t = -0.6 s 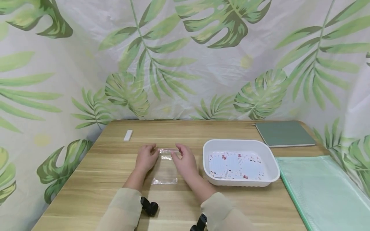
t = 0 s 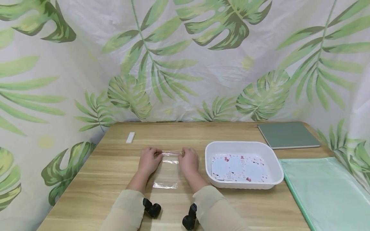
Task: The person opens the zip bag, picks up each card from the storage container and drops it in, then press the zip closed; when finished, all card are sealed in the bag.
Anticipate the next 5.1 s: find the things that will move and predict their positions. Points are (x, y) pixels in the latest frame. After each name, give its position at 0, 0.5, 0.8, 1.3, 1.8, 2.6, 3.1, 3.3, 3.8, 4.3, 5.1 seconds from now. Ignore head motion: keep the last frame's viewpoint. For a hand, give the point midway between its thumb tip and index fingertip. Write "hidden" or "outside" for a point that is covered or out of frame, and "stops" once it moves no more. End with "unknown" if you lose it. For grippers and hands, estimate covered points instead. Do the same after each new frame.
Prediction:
clear zip bag: (167, 169) (165, 173) (161, 169) (177, 168) (190, 164) (188, 164) (188, 165) (188, 165) (191, 165) (192, 161) (193, 161)
left hand: (156, 153) (153, 153) (152, 145) (174, 142) (181, 143) (183, 145) (183, 145) (184, 146) (186, 149) (181, 149) (192, 156)
right hand: (174, 150) (170, 154) (167, 156) (182, 157) (193, 153) (186, 155) (186, 156) (187, 157) (188, 156) (197, 154) (194, 157)

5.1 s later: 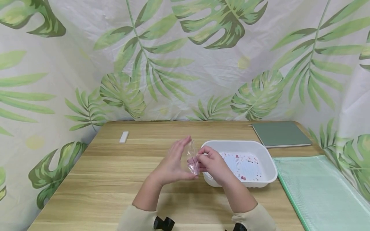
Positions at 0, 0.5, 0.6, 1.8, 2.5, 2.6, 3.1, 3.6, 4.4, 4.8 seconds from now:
clear zip bag: (188, 160) (184, 159) (184, 159) (180, 161) (180, 160) (181, 160) (181, 160) (180, 160) stops
left hand: (187, 156) (184, 154) (184, 154) (178, 156) (180, 155) (181, 155) (181, 156) (179, 154) stops
right hand: (190, 156) (190, 153) (189, 152) (182, 163) (187, 156) (186, 160) (185, 164) (186, 160) (210, 152) (209, 159)

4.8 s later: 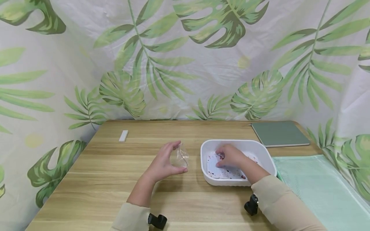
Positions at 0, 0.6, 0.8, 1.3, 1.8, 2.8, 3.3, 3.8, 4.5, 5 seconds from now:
white floral card: (216, 166) (217, 164) (218, 159) (205, 147) (198, 151) (187, 155) (181, 158) (180, 159) stops
right hand: (209, 158) (212, 153) (215, 147) (212, 142) (204, 146) (191, 149) (181, 154) (180, 154) (184, 153) (187, 152)

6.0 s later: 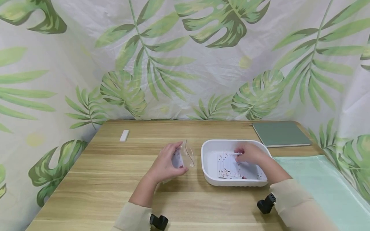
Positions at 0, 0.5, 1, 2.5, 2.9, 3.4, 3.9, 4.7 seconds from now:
white floral card: (249, 169) (249, 169) (248, 164) (206, 153) (199, 153) (190, 156) (186, 158) (182, 159)
right hand: (227, 156) (230, 162) (232, 150) (211, 145) (203, 143) (194, 149) (193, 151) (225, 154)

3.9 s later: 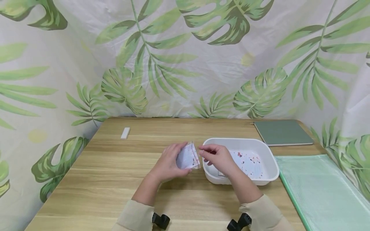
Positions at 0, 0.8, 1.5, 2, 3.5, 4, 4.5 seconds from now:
white floral card: hidden (237, 166) (236, 164) (234, 160) (201, 152) (191, 155) (186, 157)
right hand: (194, 149) (226, 153) (226, 156) (229, 149) (208, 147) (196, 152) (189, 155)

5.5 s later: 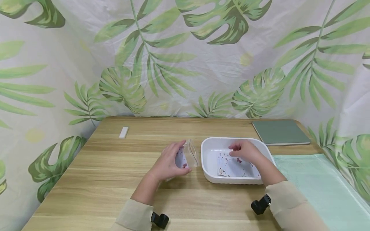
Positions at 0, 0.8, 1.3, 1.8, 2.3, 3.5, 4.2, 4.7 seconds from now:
white floral card: (234, 166) (233, 166) (233, 166) (234, 164) (227, 146) (194, 154) (187, 157) (182, 158)
right hand: (222, 151) (222, 161) (222, 160) (224, 153) (228, 136) (199, 146) (189, 150) (212, 141)

